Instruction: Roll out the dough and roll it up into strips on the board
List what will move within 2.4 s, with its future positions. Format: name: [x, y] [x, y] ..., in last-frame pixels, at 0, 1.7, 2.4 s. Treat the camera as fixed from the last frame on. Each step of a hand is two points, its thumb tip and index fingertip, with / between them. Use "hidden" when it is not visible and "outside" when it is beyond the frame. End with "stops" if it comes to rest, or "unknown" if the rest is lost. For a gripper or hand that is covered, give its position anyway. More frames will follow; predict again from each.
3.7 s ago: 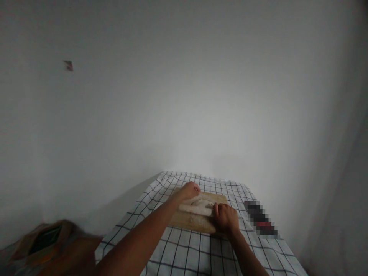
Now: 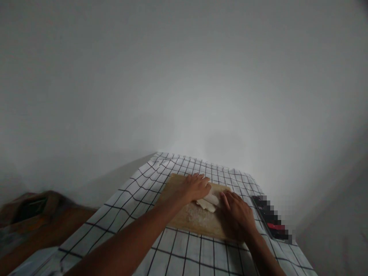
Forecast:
right hand: [223, 195]/[221, 197] [223, 208]/[219, 206] [219, 214]/[218, 205]

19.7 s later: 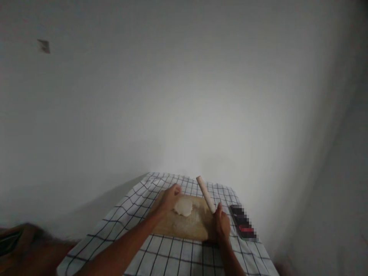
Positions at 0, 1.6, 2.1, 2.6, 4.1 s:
flat piece of white dough: [183, 207] [188, 215] [189, 215] [188, 215] [187, 211]
wooden rolling pin: [209, 202] [222, 201] hidden hidden [219, 201]
left hand: [180, 194]/[181, 193] [200, 220]/[198, 207] [199, 220]/[200, 207] [197, 227]/[197, 208] [190, 218]/[189, 202]

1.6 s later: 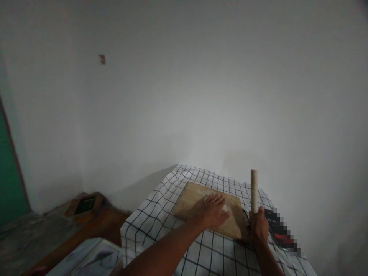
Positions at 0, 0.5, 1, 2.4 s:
left hand: [231, 215]/[228, 201] [230, 214]/[229, 202] [228, 221]/[227, 203] [220, 210]/[218, 195]

